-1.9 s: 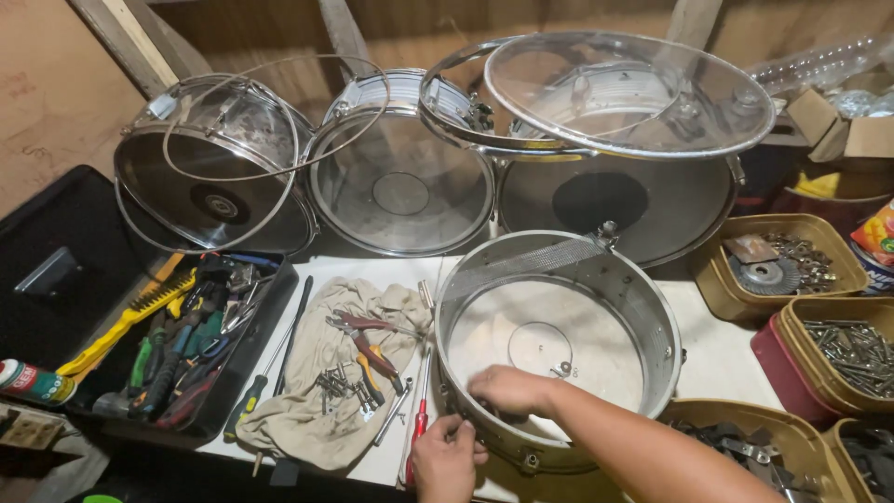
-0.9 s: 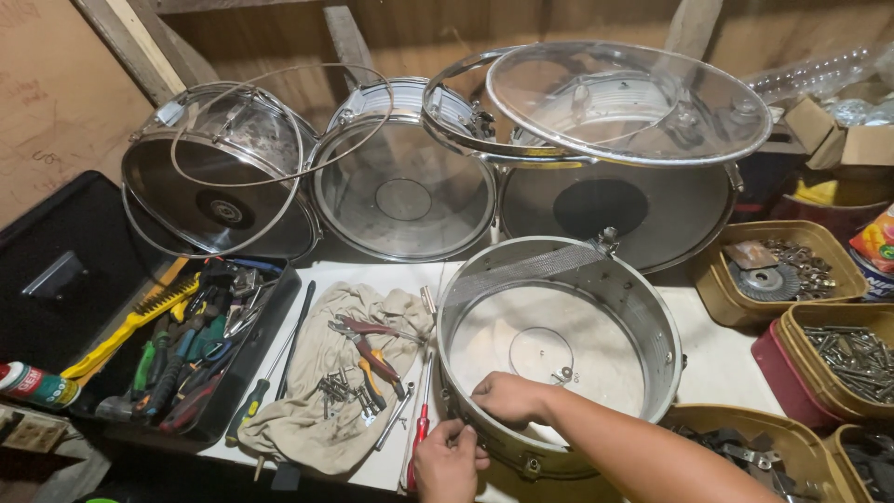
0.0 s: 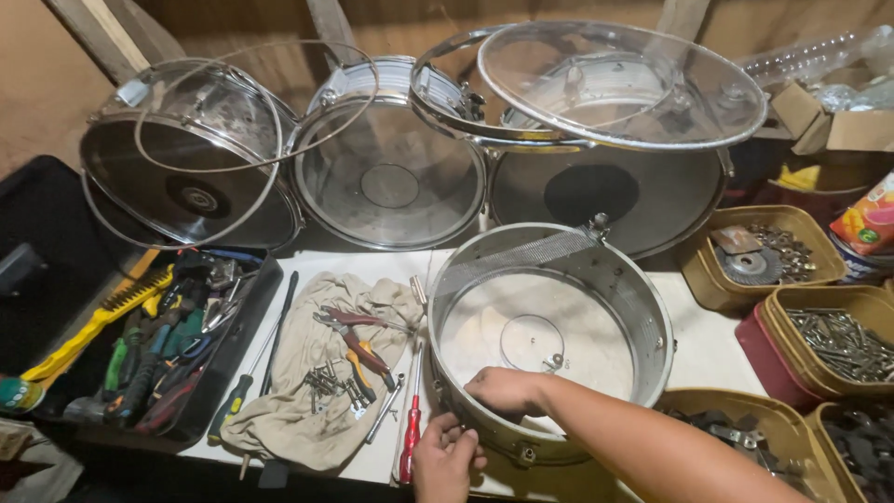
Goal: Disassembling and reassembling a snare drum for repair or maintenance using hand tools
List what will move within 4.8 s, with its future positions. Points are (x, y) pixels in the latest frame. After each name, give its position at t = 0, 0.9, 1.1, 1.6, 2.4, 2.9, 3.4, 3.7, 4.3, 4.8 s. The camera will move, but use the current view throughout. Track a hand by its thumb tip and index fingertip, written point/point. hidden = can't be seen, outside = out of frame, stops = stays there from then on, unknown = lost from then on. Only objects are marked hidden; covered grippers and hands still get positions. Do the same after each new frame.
left hand: (471, 432)/(463, 419) (472, 425)/(460, 413) (473, 425)/(460, 413) (471, 425)/(459, 413) (441, 413)/(435, 402) (540, 350)/(545, 352) (528, 347)/(534, 347) (523, 345)/(512, 337) (577, 349)/(563, 331) (454, 465)/(455, 460)
right hand: (468, 391)/(484, 404) (474, 391)/(479, 406) (465, 392)/(485, 404) (467, 395)/(482, 405) (577, 361)/(571, 360) (560, 351)/(563, 354) (558, 358)/(561, 353) (529, 332)/(536, 327) (643, 436)/(643, 431) outside

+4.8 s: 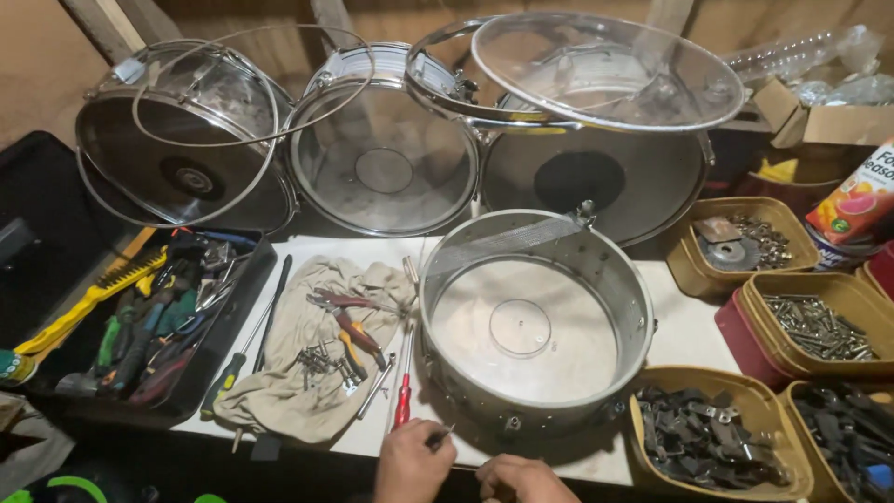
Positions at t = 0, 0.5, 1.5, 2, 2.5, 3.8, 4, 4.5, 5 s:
small chrome snare bracket: (440, 436) (450, 422) (469, 408) stops
left hand: (445, 438)/(446, 433) (458, 422)/(453, 429) (474, 422)/(472, 426) (477, 423)/(472, 428) (481, 426)/(479, 429) (480, 423)/(481, 426) (483, 423)/(480, 423) (480, 422)/(469, 425) (480, 423)/(471, 427)
right hand: outside/(491, 496) (516, 498)/(517, 499) (497, 426)/(501, 416) (486, 435)/(497, 430) (489, 432)/(500, 434) (494, 428)/(496, 406) (493, 421)/(499, 408) stops

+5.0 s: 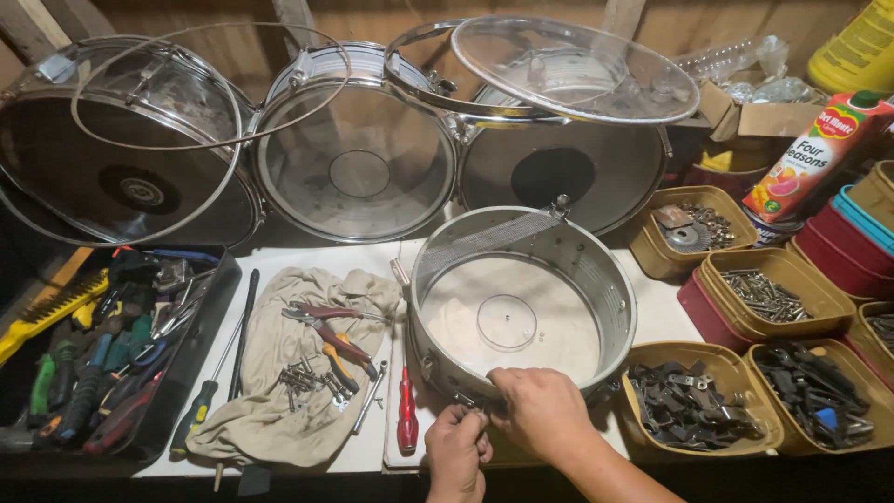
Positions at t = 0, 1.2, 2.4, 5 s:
left hand: (482, 416)/(474, 421) (480, 419)/(473, 422) (484, 414)/(482, 412) (497, 395)/(497, 368)
right hand: (494, 414)/(507, 396) (497, 416)/(508, 397) (497, 413)/(511, 398) (618, 437)/(614, 453)

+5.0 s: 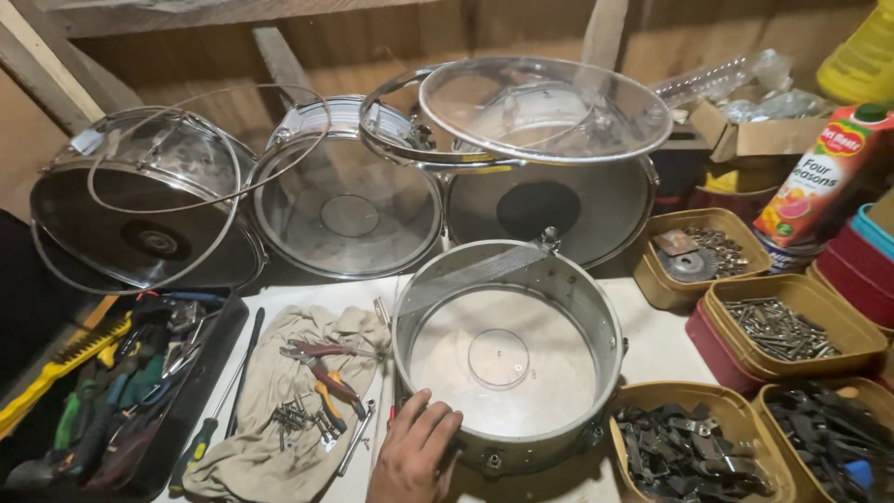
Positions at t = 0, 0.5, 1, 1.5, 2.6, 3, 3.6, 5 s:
right hand: (583, 492)/outside (522, 365)/(526, 357) (505, 367)/(511, 366) (470, 423)/(469, 427) (532, 365)/(533, 362) (497, 391)/(500, 385) (466, 423)/(474, 426) (477, 431)/(481, 438)

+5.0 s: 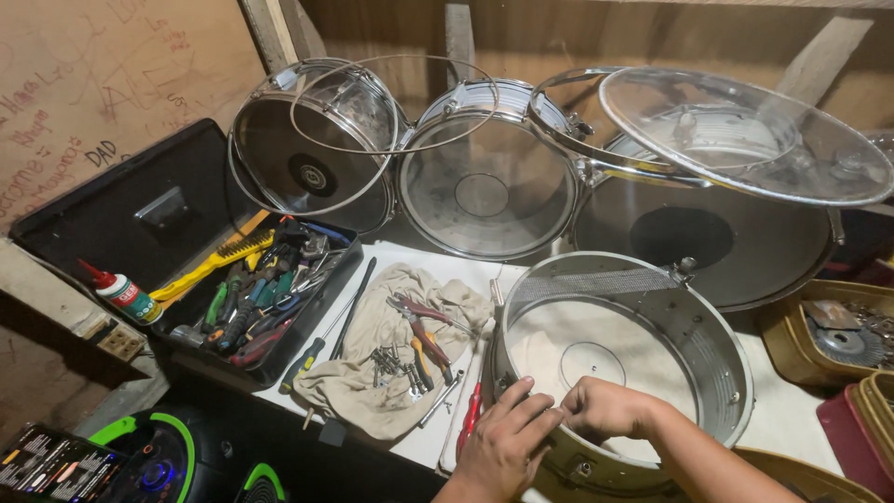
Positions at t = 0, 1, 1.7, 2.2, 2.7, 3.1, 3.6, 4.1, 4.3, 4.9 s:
left hand: (549, 437)/(561, 408) (547, 437)/(561, 407) (547, 440)/(559, 412) (548, 439)/(562, 410) (549, 439)/(560, 413) (548, 440)/(561, 410) (525, 426)/(508, 386) (527, 424)/(537, 386) stops
right hand: (562, 430)/(567, 437) (570, 430)/(559, 432) (555, 427)/(560, 445) (551, 421)/(550, 419) (550, 383)/(553, 409) (546, 379)/(544, 404) (534, 393)/(528, 400) (536, 390)/(546, 413) (537, 391)/(551, 417) (536, 413)/(538, 433)

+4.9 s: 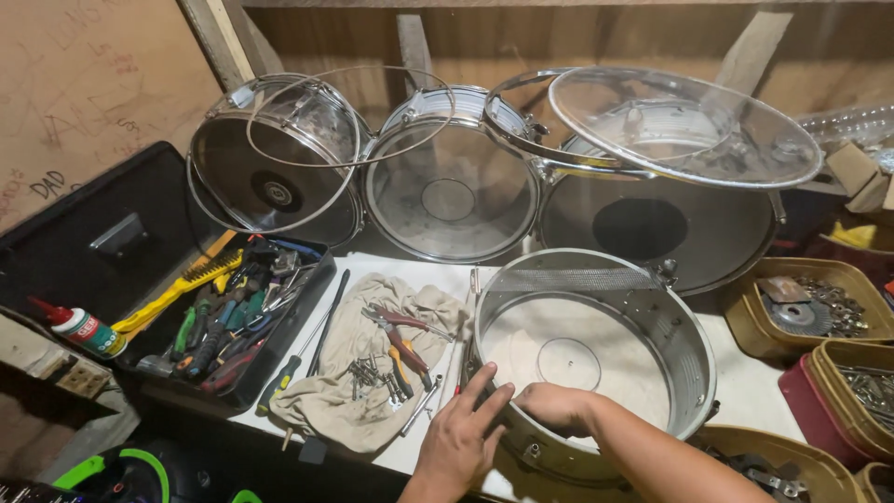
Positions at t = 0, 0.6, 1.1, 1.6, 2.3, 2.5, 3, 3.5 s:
left hand: (504, 426)/(509, 386) (503, 426)/(509, 387) (501, 427)/(510, 387) (502, 427)/(509, 387) (471, 413)/(475, 401) (476, 410)/(482, 398) (477, 419)/(479, 399) (481, 421)/(481, 401)
right hand: (513, 410)/(517, 429) (506, 395)/(521, 422) (509, 403)/(516, 422) (508, 406)/(510, 427) (502, 382)/(505, 395) (507, 381)/(507, 388) (499, 388)/(506, 396) (490, 391)/(488, 405)

